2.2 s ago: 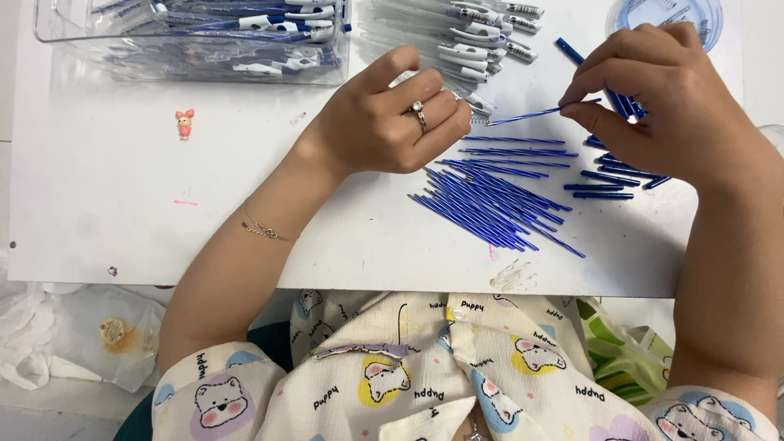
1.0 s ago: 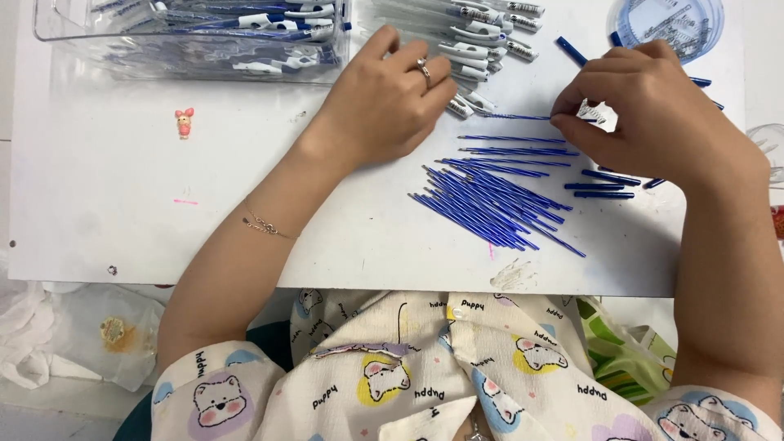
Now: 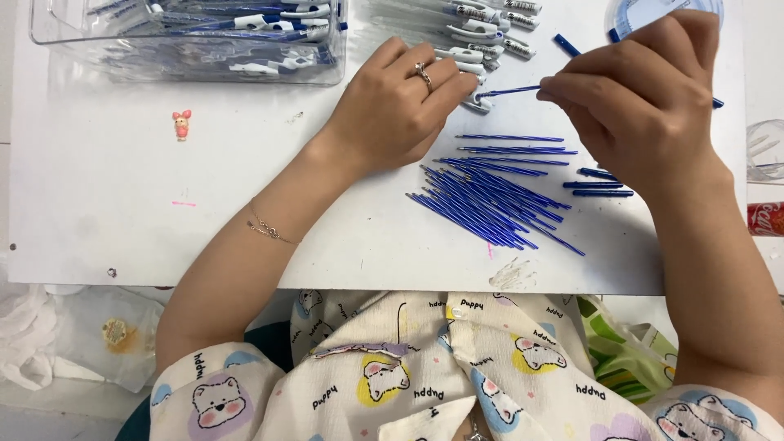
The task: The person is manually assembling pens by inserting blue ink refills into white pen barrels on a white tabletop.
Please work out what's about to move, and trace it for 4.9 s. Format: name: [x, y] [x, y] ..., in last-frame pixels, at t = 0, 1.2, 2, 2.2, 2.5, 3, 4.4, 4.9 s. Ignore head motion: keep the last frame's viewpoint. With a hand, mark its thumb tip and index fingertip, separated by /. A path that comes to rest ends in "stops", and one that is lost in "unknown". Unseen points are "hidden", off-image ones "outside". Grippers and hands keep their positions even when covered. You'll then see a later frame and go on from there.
clear pen barrel with white clip: [463, 98] [474, 65] [491, 116] [499, 119] hidden hidden hidden hidden
thin blue ink refill: [510, 137] [510, 137] [510, 137] [510, 137] [510, 137] [510, 137] [516, 127] [528, 123]
dark blue pen plunger: [572, 51] [551, 54] [520, 113] [518, 114] hidden hidden hidden hidden
small metal spring: hidden [574, 98] hidden hidden hidden [573, 96] hidden [482, 112]
left hand: [444, 82]/[466, 80] [461, 62]/[468, 54] [488, 109]/[503, 99] [484, 113]/[508, 102] [421, 26]/outside [418, 50]/[440, 37] [461, 90]/[448, 96] [468, 97]/[457, 101]
right hand: [541, 73]/[546, 86] [583, 50]/[589, 49] [519, 115]/[529, 109] [519, 118]/[527, 115] [554, 74]/[548, 68] [584, 105]/[589, 94] [525, 127]/[530, 124] [532, 122]/[538, 121]

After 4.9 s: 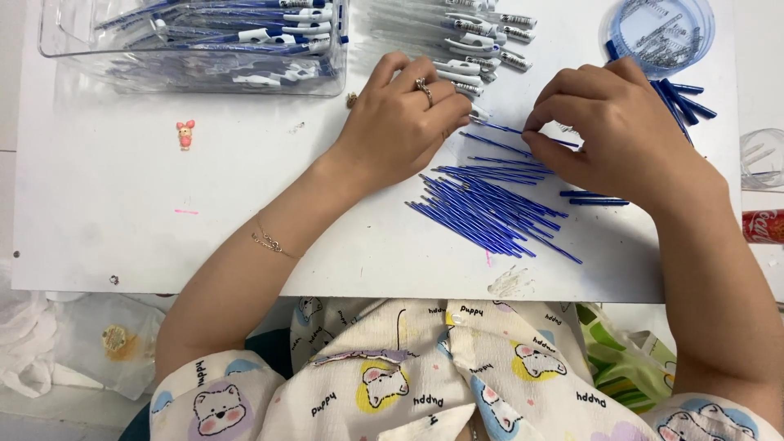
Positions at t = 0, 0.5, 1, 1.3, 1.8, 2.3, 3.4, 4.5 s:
clear pen barrel with white clip: [473, 111] [474, 116] [464, 121] [463, 122] [478, 98] [478, 105] [486, 111] [474, 133]
thin blue ink refill: [524, 134] [551, 129] [524, 132] [517, 128] hidden hidden hidden hidden
dark blue pen plunger: hidden hidden hidden hidden hidden [584, 106] [541, 92] [515, 132]
left hand: [465, 108]/[454, 112] [466, 116]/[472, 108] [437, 99]/[453, 106] [460, 105]/[458, 111] [471, 105]/[469, 94] [462, 103]/[468, 103] [462, 93]/[495, 89] [483, 120]/[495, 106]
right hand: [529, 132]/[535, 131] [557, 130]/[562, 126] [520, 130]/[530, 128] [507, 120]/[517, 125] [632, 45]/[625, 31] [601, 119]/[610, 118] [565, 80]/[549, 79] [524, 127]/[518, 150]

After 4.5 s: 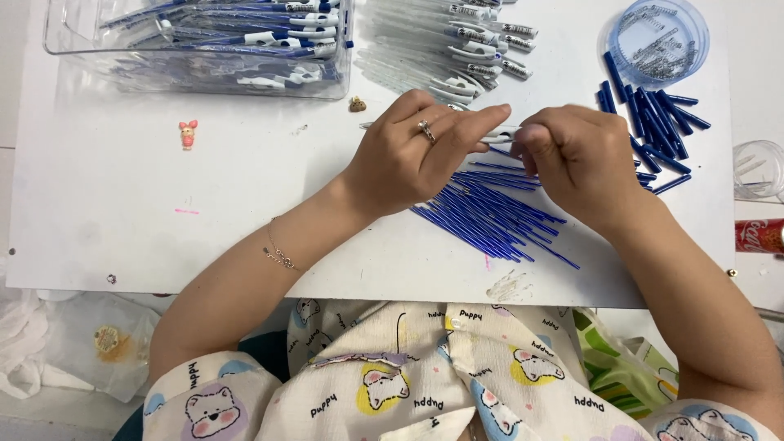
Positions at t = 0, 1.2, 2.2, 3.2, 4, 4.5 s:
clear pen barrel with white clip: hidden [456, 112] [425, 129] [413, 112] [417, 116] [421, 121]
thin blue ink refill: [516, 156] [516, 156] hidden [526, 141] stops
small metal spring: [556, 130] [556, 130] hidden [471, 123] [472, 129] hidden
left hand: [488, 126]/[501, 112] [423, 83]/[433, 101] [464, 129]/[468, 132] [441, 93]/[444, 112] [443, 100]/[449, 118] [451, 106]/[455, 126]
right hand: [528, 133]/[521, 156] [569, 129]/[571, 130] [487, 142]/[494, 134] [515, 130]/[524, 137] [512, 131]/[523, 140] [508, 133]/[521, 141]

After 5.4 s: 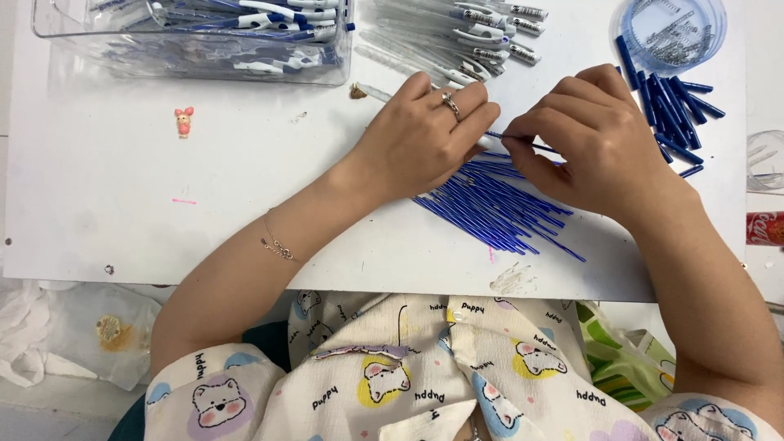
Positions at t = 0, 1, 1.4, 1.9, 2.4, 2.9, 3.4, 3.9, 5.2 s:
clear pen barrel with white clip: [426, 115] [472, 110] [441, 109] [438, 102] [440, 104] [436, 101] [438, 107] [443, 119] hidden
thin blue ink refill: [529, 143] [540, 95] hidden hidden hidden hidden hidden hidden hidden
dark blue pen plunger: hidden hidden [609, 98] [555, 79] [538, 91] [537, 88] [536, 96] [528, 109] hidden
left hand: [479, 122]/[486, 110] [479, 115]/[488, 110] [463, 102]/[484, 103] [449, 93]/[488, 88] [458, 94]/[510, 83] [435, 97]/[509, 75] [448, 101]/[513, 84] [475, 106]/[509, 96] [371, 34]/outside
right hand: [505, 129]/[520, 137] [649, 61]/[606, 56] [625, 114]/[636, 118] [583, 85]/[578, 75] [568, 85]/[555, 86] [577, 78]/[561, 83] [583, 84]/[555, 99] [572, 93]/[540, 112] [566, 120]/[565, 116]

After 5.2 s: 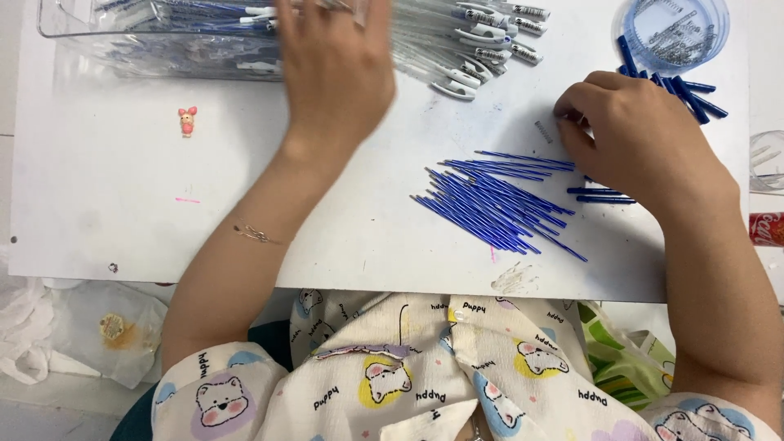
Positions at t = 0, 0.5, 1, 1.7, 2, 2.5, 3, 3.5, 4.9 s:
clear pen barrel with white clip: [439, 83] [446, 91] [481, 70] [458, 90] [455, 88] [461, 105] [465, 118] stops
thin blue ink refill: [527, 157] [527, 157] [527, 157] [526, 157] [536, 153] [550, 141] [544, 143] [540, 140] hidden
small metal spring: [543, 131] [539, 127] [530, 101] [483, 112] [476, 121] hidden hidden hidden hidden
left hand: [374, 35]/outside [401, 72]/[431, 73] [462, 90]/[479, 60] [473, 110]/[460, 109] [459, 123]/[453, 119] [451, 124]/[476, 126] [464, 127]/[488, 131] [472, 132]/[494, 137] [477, 139]/[501, 144]
right hand: [569, 121]/[567, 117] [539, 126]/[540, 123] [549, 96]/[541, 107] [506, 164]/[503, 153] [513, 161]/[510, 146] [529, 134]/[523, 129] [520, 137]/[511, 131] [517, 137]/[503, 129] [525, 145]/[497, 145]

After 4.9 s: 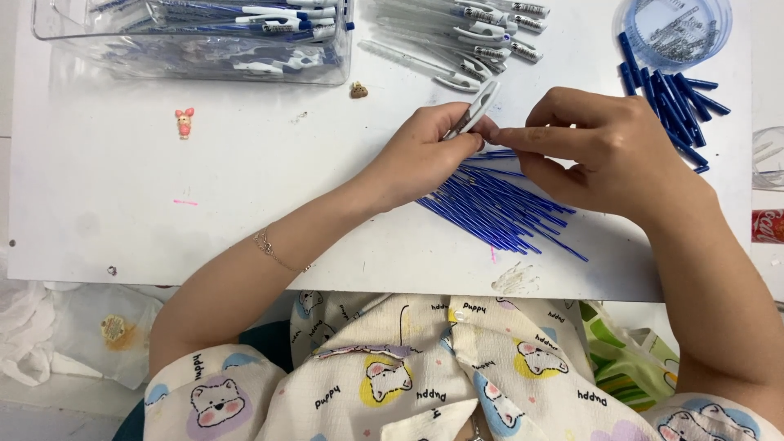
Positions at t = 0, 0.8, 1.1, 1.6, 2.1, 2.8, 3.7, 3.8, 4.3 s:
clear pen barrel with white clip: [469, 116] [472, 124] [477, 128] [493, 147] [493, 147] [495, 148] [489, 131] [487, 127] [483, 123]
thin blue ink refill: hidden hidden [530, 114] [562, 104] [569, 104] hidden hidden hidden hidden
dark blue pen plunger: hidden hidden hidden hidden hidden hidden [589, 89] [579, 89] [563, 103]
left hand: [476, 135]/[500, 141] [495, 143]/[502, 139] [500, 134]/[505, 140] [505, 157]/[535, 115] [508, 158]/[540, 127] [506, 158]/[537, 127] [498, 141]/[510, 138] [493, 136]/[506, 133] [495, 129]/[499, 104]
right hand: [524, 141]/[496, 142] [509, 145]/[501, 134] [530, 107]/[538, 111] [563, 80]/[540, 110] [585, 84]/[552, 118] [543, 126]/[515, 117] [627, 104]/[625, 98] [622, 105]/[618, 99] [600, 112]/[601, 101]

